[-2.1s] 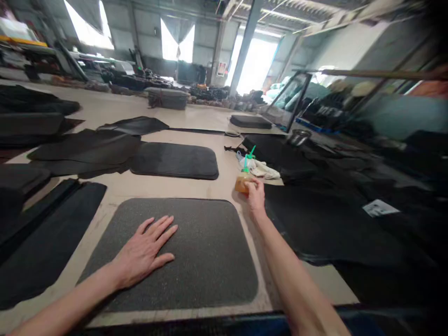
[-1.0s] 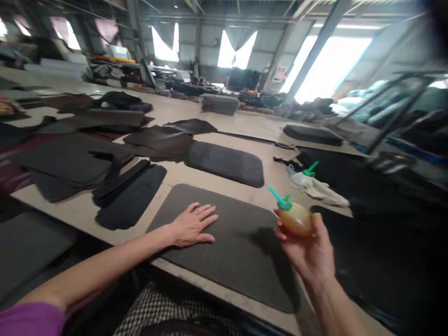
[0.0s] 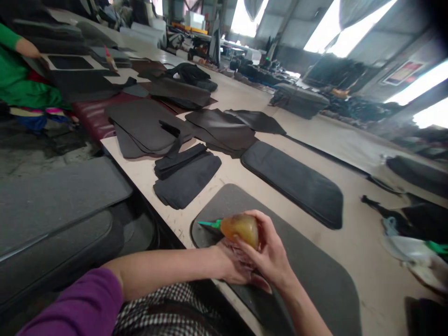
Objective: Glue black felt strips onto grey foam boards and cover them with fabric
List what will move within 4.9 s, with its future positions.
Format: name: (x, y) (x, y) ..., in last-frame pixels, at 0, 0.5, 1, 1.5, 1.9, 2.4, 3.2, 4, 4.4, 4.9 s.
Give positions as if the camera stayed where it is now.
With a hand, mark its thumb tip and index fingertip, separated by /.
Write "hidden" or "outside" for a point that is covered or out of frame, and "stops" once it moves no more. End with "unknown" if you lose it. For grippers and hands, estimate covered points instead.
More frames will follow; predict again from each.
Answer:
amber glue bottle with green nozzle: (239, 229) (250, 215) (248, 218) (233, 246) (270, 197) (281, 203) (428, 314) (299, 302) (249, 276) outside
left hand: (270, 286)/(271, 252) (272, 289)/(271, 243) (270, 285)/(275, 243) unknown
right hand: (237, 237)/(245, 215) (246, 219)/(259, 202) (242, 222)/(258, 209) (232, 250)/(243, 231) (265, 200)/(280, 189) (277, 208)/(288, 194) (407, 310)/(439, 302) (301, 315)/(315, 285) (238, 286)/(254, 260) outside

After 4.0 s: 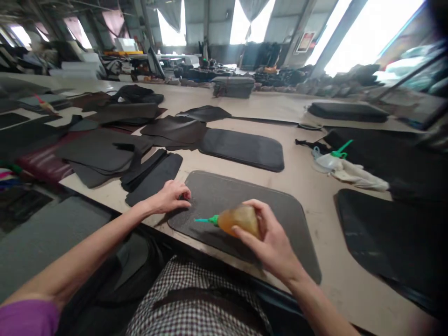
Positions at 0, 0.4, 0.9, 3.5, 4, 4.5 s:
amber glue bottle with green nozzle: (238, 221) (203, 222) (292, 254) hidden hidden (313, 187)
black felt strip: hidden hidden hidden hidden (146, 162) (172, 158)
left hand: (192, 204)/(189, 200) (189, 214)/(184, 205) (187, 214)/(182, 203) (165, 185)/(170, 178) (149, 157)/(149, 157) (172, 159)/(171, 151)
right hand: (238, 227)/(246, 207) (198, 232)/(203, 210) (286, 264)/(289, 235) unknown

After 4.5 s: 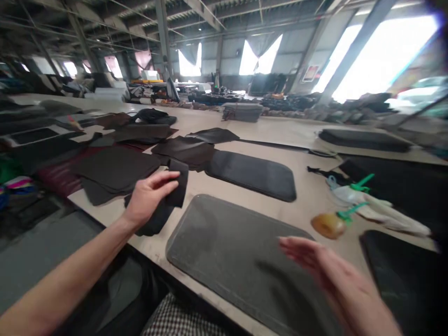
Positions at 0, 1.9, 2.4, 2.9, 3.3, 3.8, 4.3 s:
black felt strip: (175, 185) (282, 289) (275, 280) (281, 277) (282, 274) (278, 271) (279, 271)
left hand: (175, 186)/(175, 177) (283, 234)/(274, 240) (278, 221)/(271, 221) (277, 222)/(272, 220) (278, 225)/(276, 225) (283, 238)/(272, 230) (284, 239)/(273, 230)

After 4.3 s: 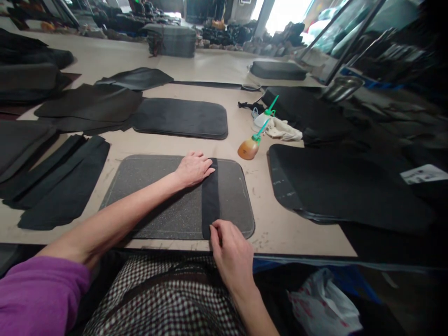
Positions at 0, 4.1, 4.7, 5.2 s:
black felt strip: hidden (137, 239) (148, 214) (161, 204)
left hand: (215, 171)/(207, 167) (121, 281)/(126, 290) (141, 190)/(142, 197) (142, 149)/(152, 162)
right hand: (217, 228)/(213, 230) (133, 204)/(130, 216) (138, 207)/(144, 208) (152, 204)/(168, 198)

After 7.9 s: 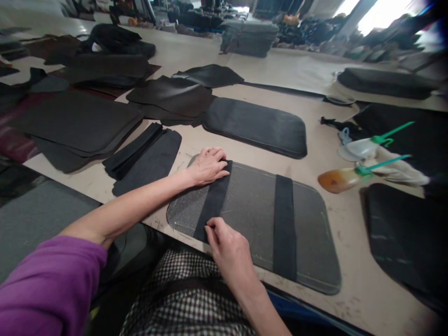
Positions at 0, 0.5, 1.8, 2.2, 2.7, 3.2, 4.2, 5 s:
grey foam board: (251, 215) (251, 215) (253, 208) (251, 218) (255, 215) (256, 211) (262, 223) (262, 223)
black felt strip: (284, 225) (284, 225) (285, 215) (288, 216) (290, 226) (290, 223) (288, 243) (288, 243)
black felt strip: (214, 202) (221, 200) (229, 215) (229, 226) (229, 208) (230, 201) (245, 217) (245, 217)
left hand: (228, 173)/(226, 165) (228, 169)/(228, 163) (231, 192)/(230, 168) (235, 203)/(236, 177) (221, 157)/(222, 156) (230, 163)/(226, 164) (223, 175)/(231, 173) (229, 175)/(227, 170)
right hand: (211, 228)/(208, 231) (207, 237)/(199, 227) (214, 243)/(207, 230) (273, 238)/(261, 220) (255, 235)/(243, 219) (252, 233)/(241, 220) (249, 235)/(245, 218) (437, 300)/(431, 268)

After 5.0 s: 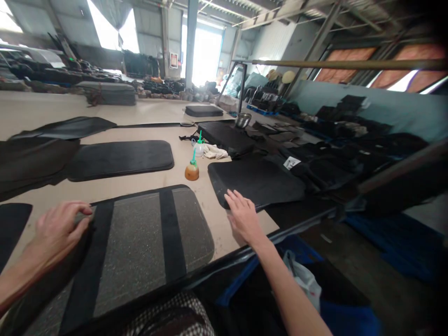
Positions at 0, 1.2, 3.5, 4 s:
black fabric sheet: (255, 182) (253, 181) (118, 248) (116, 246)
left hand: (92, 216)/(92, 212) (211, 194)/(213, 193) unknown
right hand: (231, 211)/(223, 198) (244, 195)/(238, 186) (201, 222)/(207, 225) (202, 221)/(207, 226)

